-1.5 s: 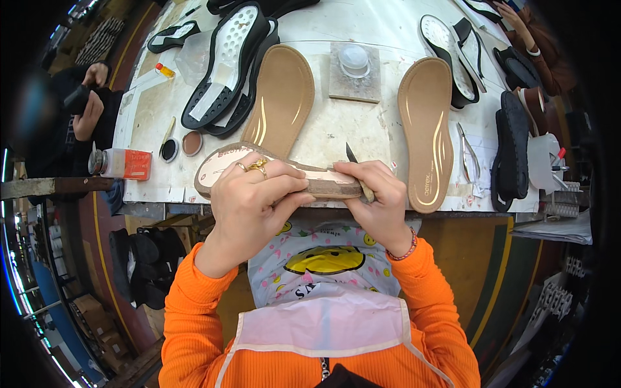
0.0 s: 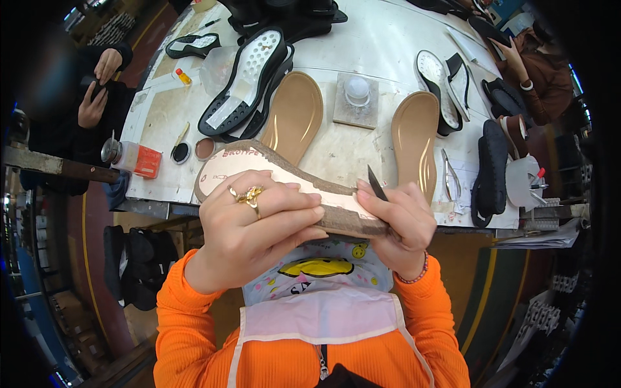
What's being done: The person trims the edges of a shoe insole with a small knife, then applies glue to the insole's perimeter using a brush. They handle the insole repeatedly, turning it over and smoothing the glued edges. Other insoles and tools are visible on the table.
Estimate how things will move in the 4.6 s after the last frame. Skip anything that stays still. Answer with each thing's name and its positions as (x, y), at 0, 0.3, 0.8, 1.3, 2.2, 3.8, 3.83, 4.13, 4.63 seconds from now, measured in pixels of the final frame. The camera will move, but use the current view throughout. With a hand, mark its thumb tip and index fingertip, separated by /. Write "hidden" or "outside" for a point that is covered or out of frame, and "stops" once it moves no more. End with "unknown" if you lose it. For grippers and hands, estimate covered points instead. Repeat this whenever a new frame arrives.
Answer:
brown-edged insole with pale printed underside: (294, 186) (310, 195) (344, 197) (356, 194) (355, 216) (280, 213) (280, 212) (284, 209) (290, 216)
small thin knife with dark pointed blade: (383, 201) (412, 211) (451, 225) (463, 227) (395, 199) (379, 102) (379, 102) (379, 98) (372, 202)
left hand: (315, 233)/(313, 211) (329, 251)/(332, 228) (355, 265)/(365, 243) (364, 260)/(381, 237) (357, 272)/(353, 208) (266, 240)/(250, 215) (260, 236)/(245, 212) (265, 228)/(250, 208) (292, 245)/(273, 209)
right hand: (374, 219)/(361, 193) (400, 236)/(390, 206) (430, 253)/(429, 223) (437, 247)/(442, 227) (387, 228)/(378, 205) (363, 102)/(366, 101) (363, 102)/(366, 101) (364, 98)/(367, 96) (333, 221)/(334, 205)

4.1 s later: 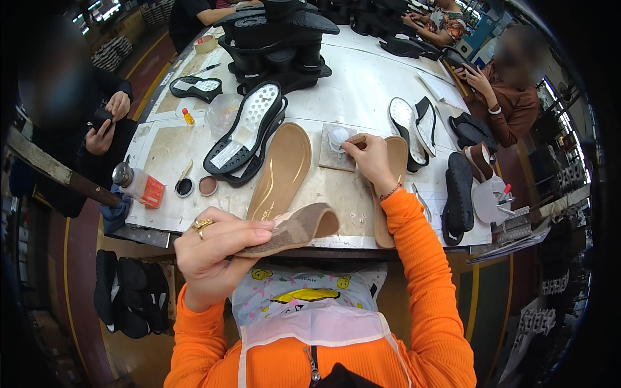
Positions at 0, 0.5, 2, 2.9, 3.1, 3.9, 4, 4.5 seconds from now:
brown-edged insole with pale printed underside: (290, 229) (294, 235) (298, 241) (284, 260) (281, 260) (286, 261) stops
small thin knife with dark pointed blade: (357, 144) (356, 218) (348, 261) (304, 248) (304, 250) (323, 268) stops
left hand: (273, 246)/(266, 227) (295, 260)/(281, 229) (302, 283)/(292, 261) (280, 292)/(272, 260) (280, 295)/(272, 269) (295, 310)/(293, 292) (297, 309)/(296, 294) (303, 309)/(296, 299)
right hand: (344, 144)/(347, 143) (329, 234)/(330, 223) (315, 270)/(320, 264) (291, 271)/(279, 250) (289, 273)/(278, 255) (303, 284)/(292, 273) (305, 285)/(293, 275) (307, 287)/(296, 279)

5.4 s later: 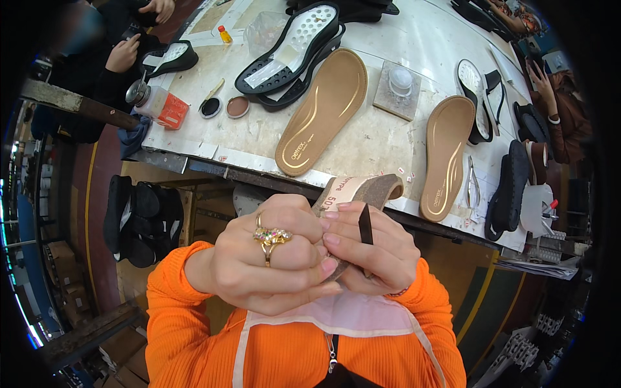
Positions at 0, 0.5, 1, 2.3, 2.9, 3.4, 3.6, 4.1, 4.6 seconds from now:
brown-edged insole with pale printed underside: (327, 207) (328, 206) (330, 206) (351, 213) (350, 177) (344, 170) (342, 169) (344, 174) (347, 180)
small thin knife with dark pointed blade: (366, 234) (367, 232) (371, 232) (399, 197) (423, 92) (416, 93) (415, 94) (444, 184) (423, 231)
left hand: (331, 280)/(319, 267) (331, 278)/(319, 265) (334, 278)/(318, 268) (339, 243)/(349, 225) (334, 229)/(331, 184) (313, 219)/(320, 174) (308, 220)/(313, 173) (336, 227)/(337, 182) (341, 234)/(339, 192)
right hand: (334, 248)/(328, 237) (338, 245)/(328, 235) (342, 246)/(330, 235) (356, 236)/(366, 179) (411, 91)/(409, 90) (403, 91)/(405, 89) (402, 92)/(404, 89) (404, 187)/(412, 175) (371, 231)/(378, 225)

